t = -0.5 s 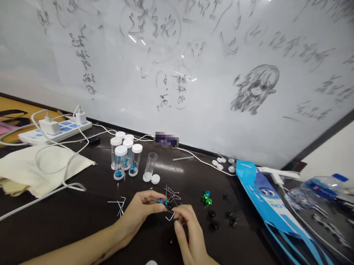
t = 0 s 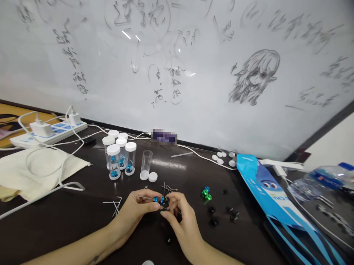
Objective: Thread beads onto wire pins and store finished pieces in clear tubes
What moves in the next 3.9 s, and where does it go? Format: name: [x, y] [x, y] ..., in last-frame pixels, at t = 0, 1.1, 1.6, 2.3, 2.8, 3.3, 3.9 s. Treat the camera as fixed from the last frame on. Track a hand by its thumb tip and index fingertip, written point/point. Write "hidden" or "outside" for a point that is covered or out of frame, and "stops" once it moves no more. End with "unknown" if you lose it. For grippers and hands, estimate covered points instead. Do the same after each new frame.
right hand: [164, 210]/[166, 201] [170, 206]/[168, 206] [177, 203]/[166, 203] [179, 201]/[167, 201] stops

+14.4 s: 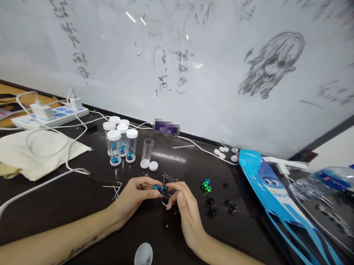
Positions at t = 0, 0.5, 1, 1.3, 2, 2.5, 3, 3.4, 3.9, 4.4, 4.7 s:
right hand: [180, 192]/[167, 188] [179, 192]/[167, 187] [179, 191]/[167, 187] [177, 192]/[168, 187] [167, 197]/[167, 191] [170, 195]/[166, 193] [168, 195]/[167, 202] [168, 195]/[167, 205] [174, 191]/[166, 209] [177, 196]/[163, 200] [179, 196]/[164, 194]

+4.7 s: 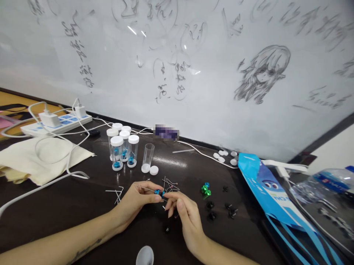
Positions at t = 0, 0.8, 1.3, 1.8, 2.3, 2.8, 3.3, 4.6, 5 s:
right hand: [178, 198]/[164, 197] [176, 193]/[165, 193] [168, 198]/[166, 201] [167, 200]/[166, 196] [171, 196]/[166, 199] [174, 194]/[166, 197] stops

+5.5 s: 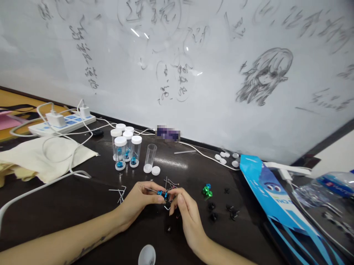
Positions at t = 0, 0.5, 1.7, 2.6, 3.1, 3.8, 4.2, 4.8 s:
right hand: [179, 193]/[168, 195] [180, 192]/[168, 195] [180, 193]/[168, 195] [179, 194]/[167, 197] [170, 197]/[167, 210] [168, 201]/[166, 202] [171, 197]/[168, 210] [177, 194]/[167, 200]

